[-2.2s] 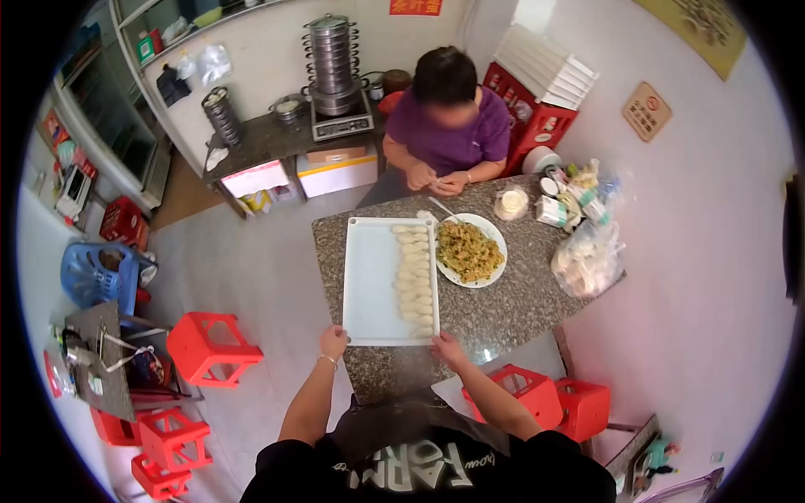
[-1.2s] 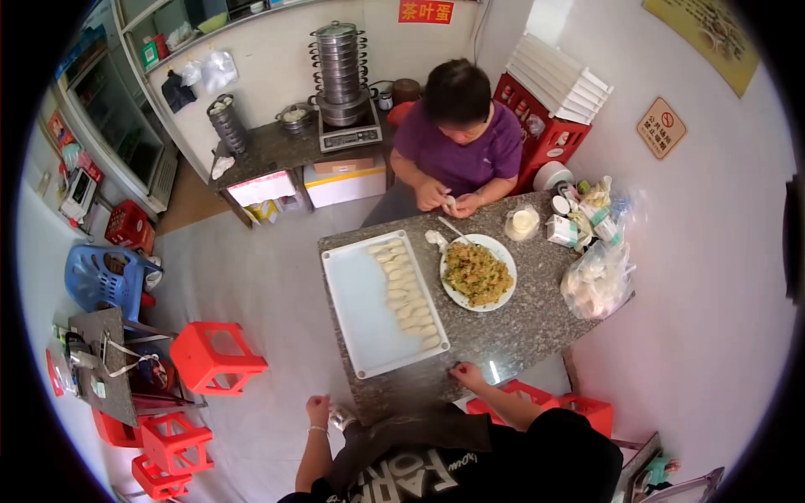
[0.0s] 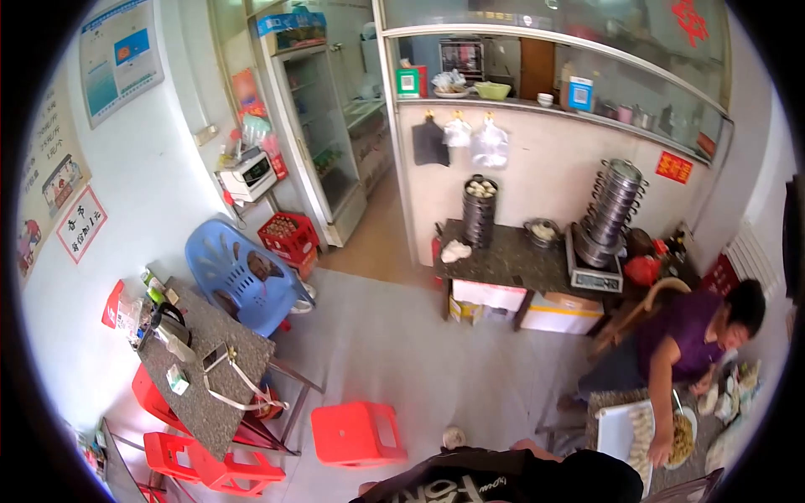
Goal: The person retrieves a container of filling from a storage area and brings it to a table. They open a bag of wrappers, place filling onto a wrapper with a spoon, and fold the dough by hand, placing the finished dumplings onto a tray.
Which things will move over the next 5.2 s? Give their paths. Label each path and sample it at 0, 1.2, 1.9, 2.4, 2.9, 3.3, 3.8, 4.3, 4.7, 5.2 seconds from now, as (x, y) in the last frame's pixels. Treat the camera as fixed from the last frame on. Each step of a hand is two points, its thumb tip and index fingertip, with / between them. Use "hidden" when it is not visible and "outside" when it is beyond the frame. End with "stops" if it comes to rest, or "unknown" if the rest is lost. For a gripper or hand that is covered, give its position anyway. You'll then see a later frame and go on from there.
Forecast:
left hand: (384, 482)/(387, 478) (323, 241)/(324, 241) (326, 180)/(326, 183) (369, 140)/(369, 142) (390, 126)/(388, 127) (435, 110)/(434, 113) (459, 111)/(458, 113) (494, 101)/(494, 103) (509, 98)/(510, 100) (518, 93)/(518, 95)
right hand: (508, 445)/(508, 449) (399, 229)/(401, 230) (384, 171)/(385, 173) (404, 149)/(404, 150) (430, 139)/(431, 139) (451, 126)/(450, 128) (497, 116)/(498, 118) (509, 109)/(509, 111) (536, 105)/(535, 106) (534, 100)/(533, 100)

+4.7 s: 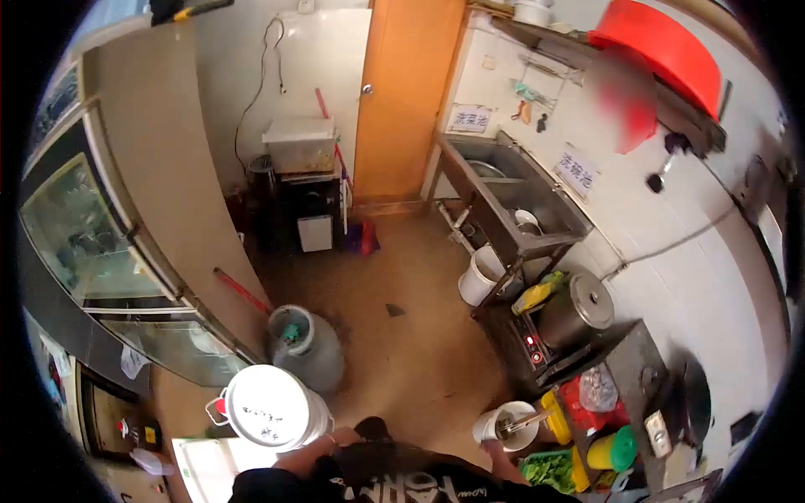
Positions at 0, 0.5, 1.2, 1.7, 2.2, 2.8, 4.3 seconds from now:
white plastic tray lid: (299, 130) (299, 130) (299, 130) (303, 127) (308, 120) (303, 106) (292, 102)
left hand: (361, 439)/(365, 440) (371, 289)/(370, 293) (338, 152)/(333, 162) (327, 125)/(328, 130) (330, 116)/(329, 120) (315, 93)/(319, 98) (310, 92)/(310, 98)
right hand: (485, 439)/(481, 436) (444, 317)/(442, 321) (432, 188)/(432, 189) (401, 196)/(400, 199) (380, 148)/(380, 151) (323, 112)/(321, 113) (291, 128)/(291, 128)

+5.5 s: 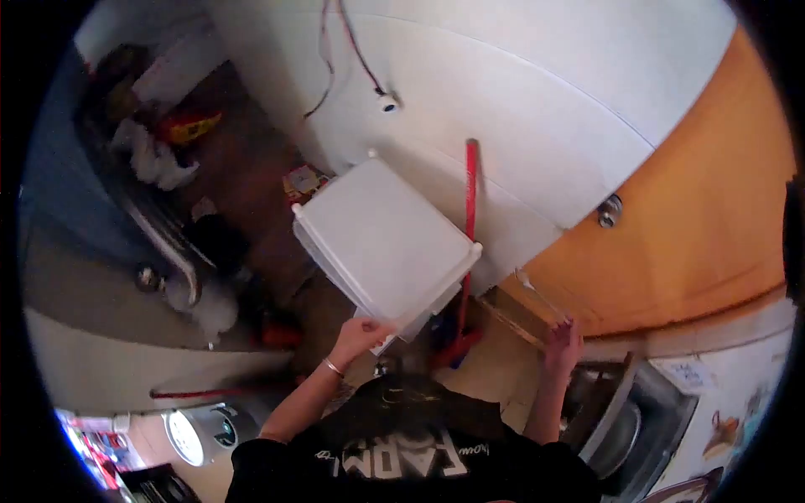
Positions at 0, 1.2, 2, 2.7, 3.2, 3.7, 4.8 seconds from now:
long metal spoon: (543, 299) (207, 493) (142, 501) (105, 463) hidden hidden hidden
left hand: (392, 327)/(386, 327) outside outside (149, 502)/(150, 502) (141, 501)/outside (98, 447)/(101, 448) unknown
right hand: (575, 322)/(571, 317) (220, 499)/(213, 494) outside/(147, 502) (108, 467)/(108, 465) unknown

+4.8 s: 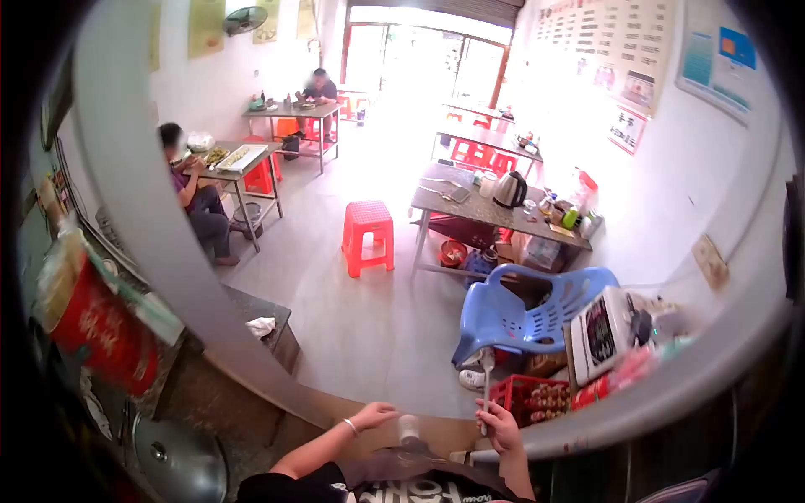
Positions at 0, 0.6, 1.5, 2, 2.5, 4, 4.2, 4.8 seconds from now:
long metal spoon: (485, 392) (387, 211) (331, 125) (316, 112) (306, 103) (223, 138) stops
left hand: (396, 415)/(394, 412) (319, 289)/(319, 297) (295, 170)/(296, 175) (293, 139)/(293, 144) (301, 121)/(301, 125) (271, 118)/(271, 121) (267, 118)/(268, 121) (257, 126)/(257, 130)
right hand: (483, 414)/(479, 402) (391, 216)/(386, 216) (332, 125)/(330, 126) (317, 112)/(315, 113) (308, 101)/(306, 103) (225, 131)/(225, 134) (224, 136)/(224, 138) (234, 126)/(234, 128)

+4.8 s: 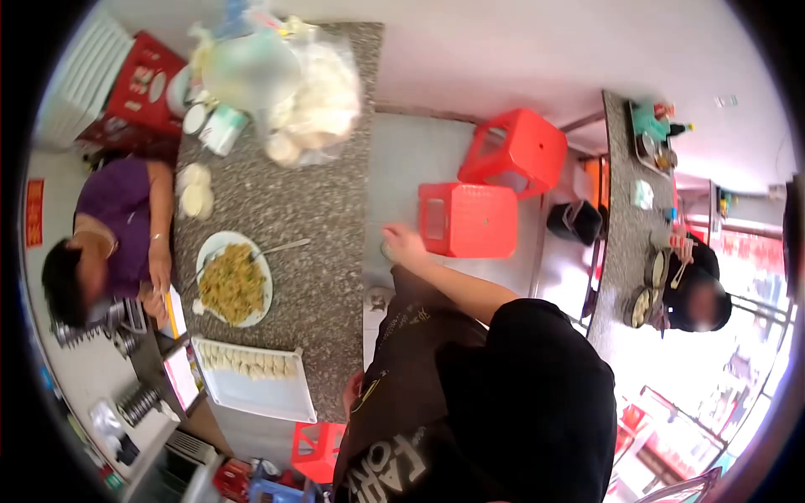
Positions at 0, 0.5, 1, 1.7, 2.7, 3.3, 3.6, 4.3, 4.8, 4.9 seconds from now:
red plastic stool: (468, 220) (468, 220) (468, 220) (484, 232) (434, 257) (438, 270) (439, 280) (421, 283) (408, 284) (406, 285)
left hand: (364, 380)/(363, 373) (372, 334)/(369, 330) (399, 360)/(396, 357) (397, 357)/(395, 353) (380, 397)/(380, 392) (380, 400)/(379, 393) (372, 396)/(374, 389) (385, 327)/(386, 322) (416, 329)/(414, 336) (418, 337)/(418, 337)
right hand: (384, 236)/(384, 231) (477, 271)/(473, 271) (490, 268)/(481, 269) (520, 237)/(516, 236) (477, 265)/(469, 262) (459, 291)/(468, 286) (415, 303)/(413, 303) (372, 269)/(378, 262) (377, 229)/(382, 223) (375, 238)/(380, 232)

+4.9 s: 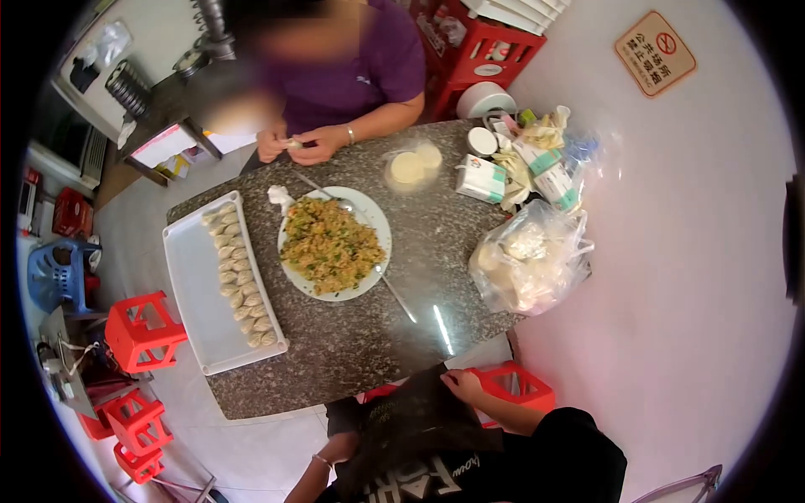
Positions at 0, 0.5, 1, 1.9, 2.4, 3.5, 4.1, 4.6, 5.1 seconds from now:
large clear bag of wrapper packs: (531, 259) (531, 259) (531, 259) (531, 259) (522, 266) (530, 295) (532, 297) (494, 347) (434, 412)
small bag of dumpling wrappers: hidden hidden hidden hidden hidden hidden (590, 288) (495, 355) (344, 395)
left hand: (361, 442)/(358, 440) (428, 413)/(423, 409) (423, 419)/(421, 417) (376, 420)/(374, 422) (388, 437)/(386, 436) (410, 424)/(407, 419) (411, 411)/(413, 405) (388, 406)/(378, 383) (346, 398)/(323, 384)
right hand: (444, 377)/(447, 376) (452, 391)/(456, 389) (453, 386)/(455, 387) (475, 377)/(470, 373) (565, 265)/(564, 262) (525, 305)/(526, 300) (617, 286)/(610, 286) (537, 351)/(536, 347) (353, 381)/(358, 382)

